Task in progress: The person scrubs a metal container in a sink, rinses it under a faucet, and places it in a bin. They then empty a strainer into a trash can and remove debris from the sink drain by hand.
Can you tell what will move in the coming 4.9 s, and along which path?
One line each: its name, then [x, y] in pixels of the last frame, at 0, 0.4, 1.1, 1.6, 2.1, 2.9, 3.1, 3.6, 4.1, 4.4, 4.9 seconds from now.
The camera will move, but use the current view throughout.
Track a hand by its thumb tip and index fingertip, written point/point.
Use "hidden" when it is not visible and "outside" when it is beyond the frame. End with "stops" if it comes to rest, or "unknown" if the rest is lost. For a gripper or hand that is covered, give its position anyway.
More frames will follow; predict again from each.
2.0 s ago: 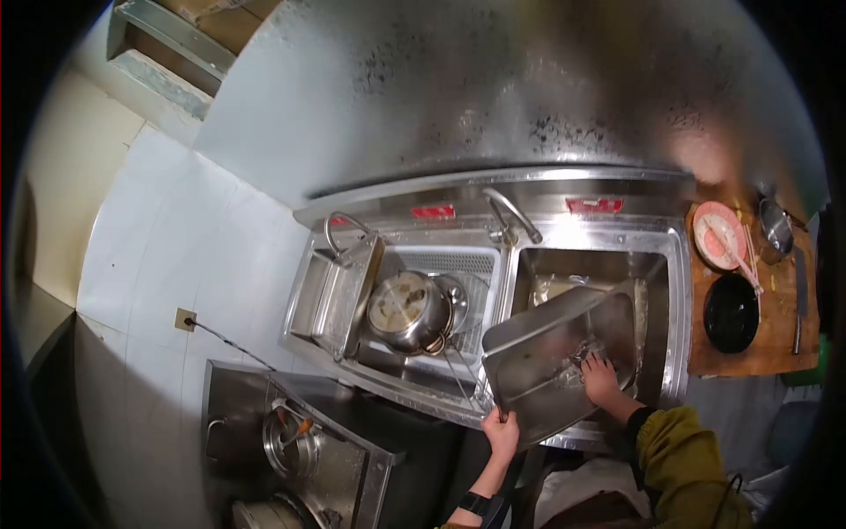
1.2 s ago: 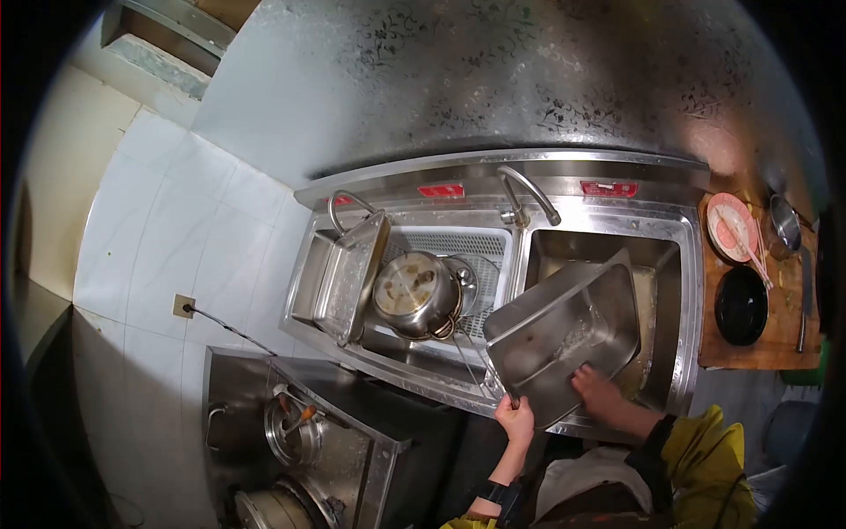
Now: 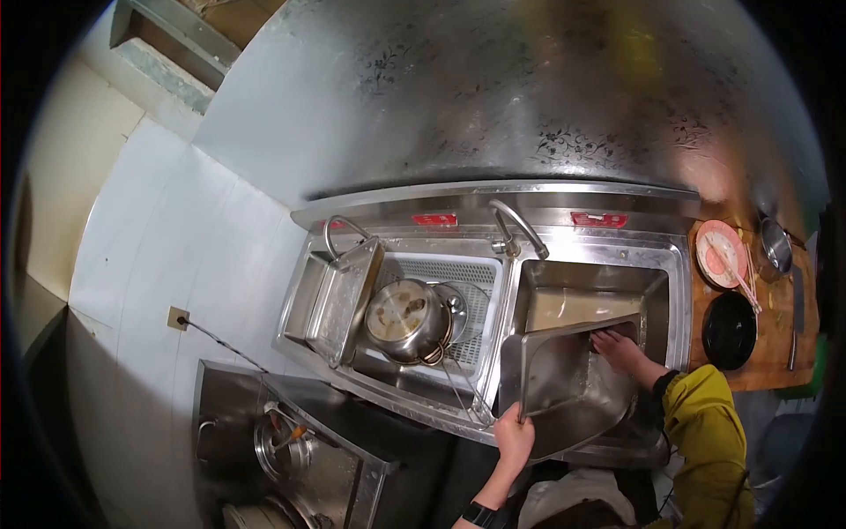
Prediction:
dark brown scouring sponge: [596, 343] [607, 406] [602, 384] [581, 347] [619, 367] [575, 408] [576, 379] [608, 404] [607, 402] [606, 370] [582, 345]
left hand: [525, 418]/[526, 413] [535, 408]/[528, 395] [540, 409]/[536, 391] [536, 410]/[529, 388] [543, 407]/[535, 380] [535, 408]/[529, 387] [532, 410]/[526, 389] [533, 408]/[526, 386] stops
right hand: [608, 359]/[596, 346] [617, 424]/[604, 413] [613, 399]/[600, 389] [588, 365]/[577, 360] [616, 384]/[616, 365] [581, 412]/[576, 404] [585, 389]/[572, 385] [623, 413]/[607, 412] [622, 413]/[609, 408] [620, 387]/[610, 379] [585, 364]/[580, 346]

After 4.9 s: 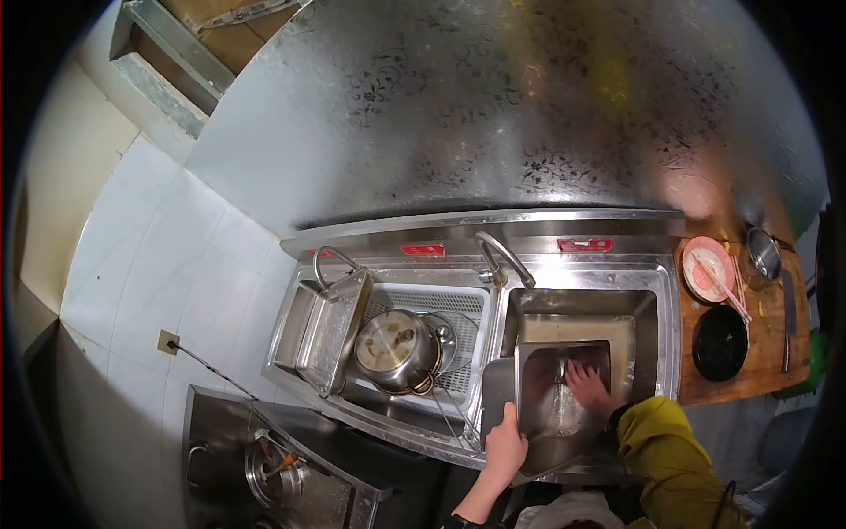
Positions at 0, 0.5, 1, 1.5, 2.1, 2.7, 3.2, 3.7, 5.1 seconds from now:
deep rectangular steel container: [550, 403] [562, 401] [576, 393] [597, 400] [590, 424] [583, 431] [582, 425] [568, 425] [551, 430]
dark brown scouring sponge: [571, 369] [592, 340] [651, 275] [565, 354] [591, 401] [601, 365] [621, 366] [626, 359] [578, 370]
left hand: [520, 432]/[511, 408] [509, 426]/[497, 402] [501, 433]/[498, 405] [518, 433]/[524, 402] [529, 430]/[539, 401] [518, 411]/[535, 386] [527, 419]/[491, 396] [519, 444]/[506, 426] [495, 421]/[495, 392]
right hand: [575, 387]/[570, 371] [603, 353]/[593, 346] [662, 290]/[650, 271] [594, 366]/[586, 363] [610, 405]/[602, 404] [616, 384]/[612, 358] [621, 391]/[620, 380] [624, 362]/[624, 348] [591, 372]/[580, 373]

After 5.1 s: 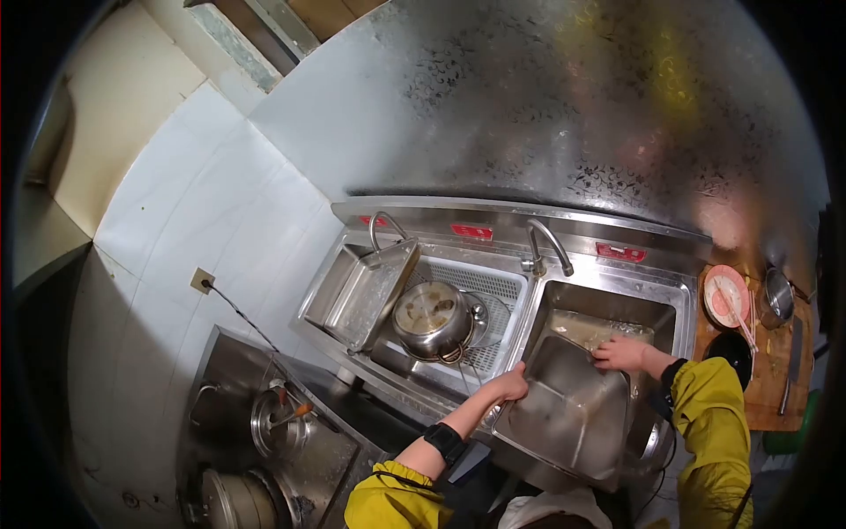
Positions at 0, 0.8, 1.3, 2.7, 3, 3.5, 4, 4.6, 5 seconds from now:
deep rectangular steel container: [566, 410] [559, 413] [564, 393] [626, 339] [644, 351] [625, 322] [597, 310] [595, 284] [597, 280]
dark brown scouring sponge: [599, 356] [551, 368] [641, 334] [616, 274] stops
left hand: [518, 391]/[521, 367] [511, 395]/[520, 364] [512, 389]/[520, 368] [588, 407]/[598, 389] [598, 407]/[609, 386] [573, 337]/[569, 338] [528, 250]/[532, 255] [583, 345]/[592, 332] [577, 293]/[570, 274]
right hand: [609, 364]/[599, 364] [565, 371]/[561, 367] [645, 348]/[647, 345] [651, 299]/[663, 276] [645, 308]/[669, 284] [660, 299]/[662, 272] [647, 309]/[647, 294] [635, 290]/[641, 274] [643, 306]/[647, 290]

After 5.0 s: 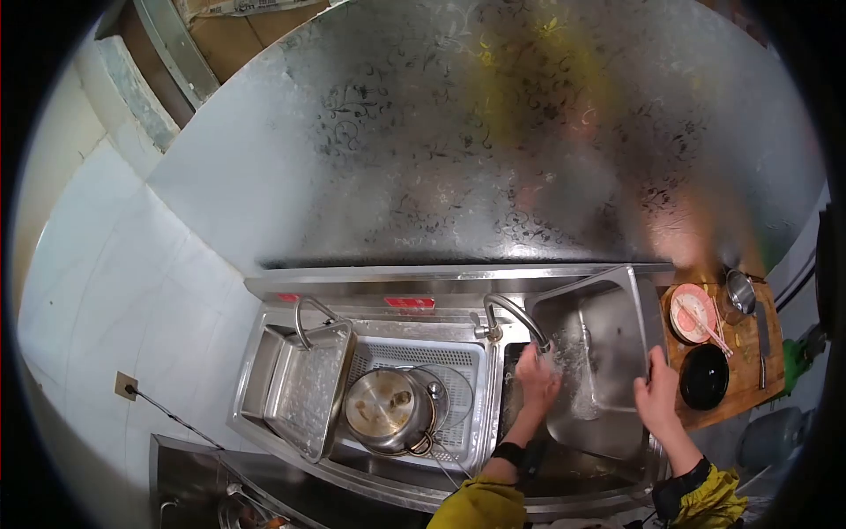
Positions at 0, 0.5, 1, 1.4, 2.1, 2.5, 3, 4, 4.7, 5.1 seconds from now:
deep rectangular steel container: [592, 362] [573, 369] [562, 368] [566, 381] [581, 430] [601, 405] [569, 404] [570, 393] [565, 372] [581, 382]
dark brown scouring sponge: [579, 320] [579, 320] [579, 320] [579, 320] [579, 320] [579, 320] [575, 330] [576, 427] [617, 386] [656, 363]
left hand: [556, 364]/[545, 347] [530, 394]/[531, 392] [520, 399]/[521, 401] [521, 412]/[519, 399] [562, 418]/[555, 419] [555, 381]/[564, 382] [530, 401]/[542, 398] [529, 387]/[542, 384] [521, 391]/[531, 383] [540, 412]/[550, 409]
right hand: [645, 379]/[650, 364] [631, 379]/[644, 355] [563, 411]/[560, 400] [621, 365]/[627, 337] [607, 431]/[614, 416] [575, 439]/[580, 424] [582, 343]/[573, 321] [589, 439]/[570, 427] [633, 396]/[617, 383] [660, 350]/[659, 350]

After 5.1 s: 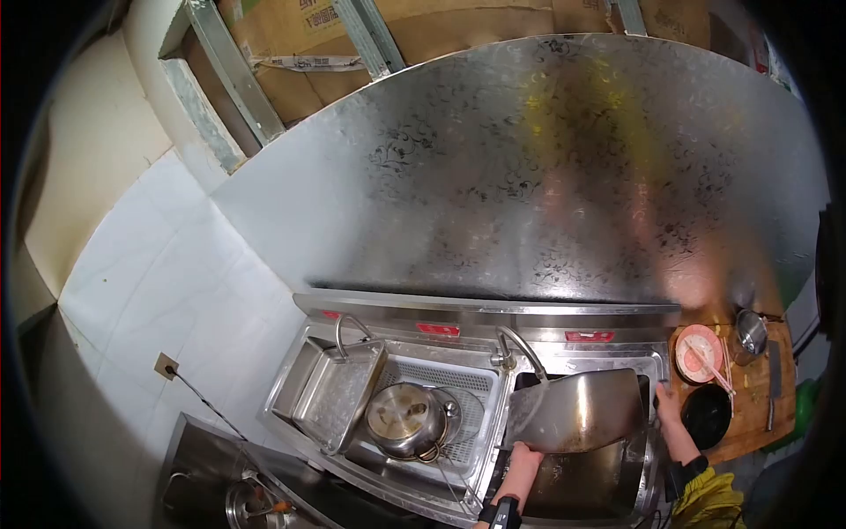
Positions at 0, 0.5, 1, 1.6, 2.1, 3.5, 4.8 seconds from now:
deep rectangular steel container: [578, 411] [578, 401] [558, 402] [569, 408] [565, 405] [570, 424] [575, 437]
dark brown scouring sponge: [657, 401] [618, 422] [565, 425] [536, 436] [512, 445] [609, 453] [584, 467]
left hand: [536, 434]/[548, 433] [555, 460]/[552, 458] [516, 425]/[526, 414] [517, 451]/[534, 458] [521, 407]/[509, 414] [537, 477]/[551, 475] [522, 471]/[523, 469]
right hand: [658, 387]/[659, 387] [630, 387]/[612, 393] [565, 404]/[570, 399] [538, 410]/[546, 398] [514, 455]/[517, 438] [594, 444]/[597, 420] [566, 499]/[557, 488]

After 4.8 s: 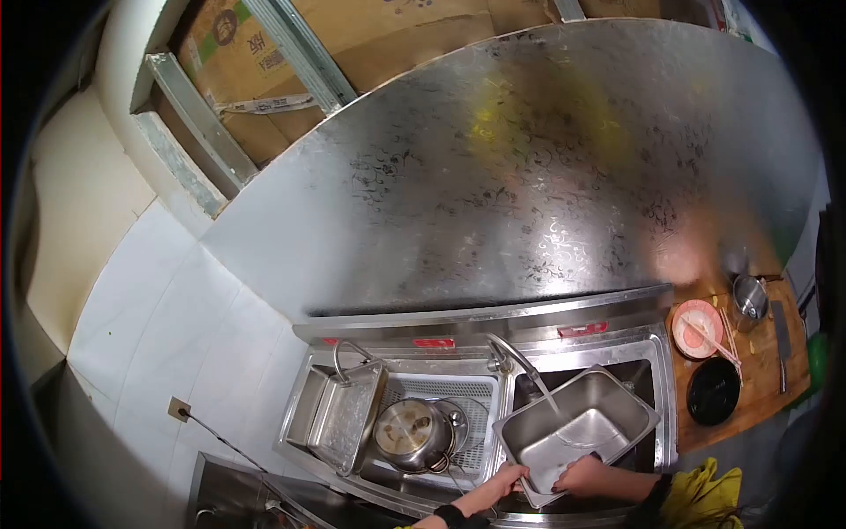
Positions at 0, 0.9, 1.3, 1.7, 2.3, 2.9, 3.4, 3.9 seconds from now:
deep rectangular steel container: [576, 432] [571, 408] [578, 398] [592, 416] [602, 436] [617, 453] [621, 480] [655, 510]
dark brown scouring sponge: [591, 460] hidden hidden [621, 344] [621, 344] [621, 344] hidden hidden
left hand: [528, 471]/[530, 469] [522, 457]/[519, 443] [488, 371]/[475, 364] [490, 363]/[490, 354] [537, 454]/[537, 445] [533, 448]/[543, 444] [545, 520]/[562, 507] outside/[583, 518]
right hand: [573, 495]/[564, 484] [631, 396]/[635, 388] [645, 424]/[642, 418] [648, 451]/[649, 437] [663, 481]/[670, 485] [670, 509]/[676, 513] [712, 478]/[700, 485] outside/[730, 515]

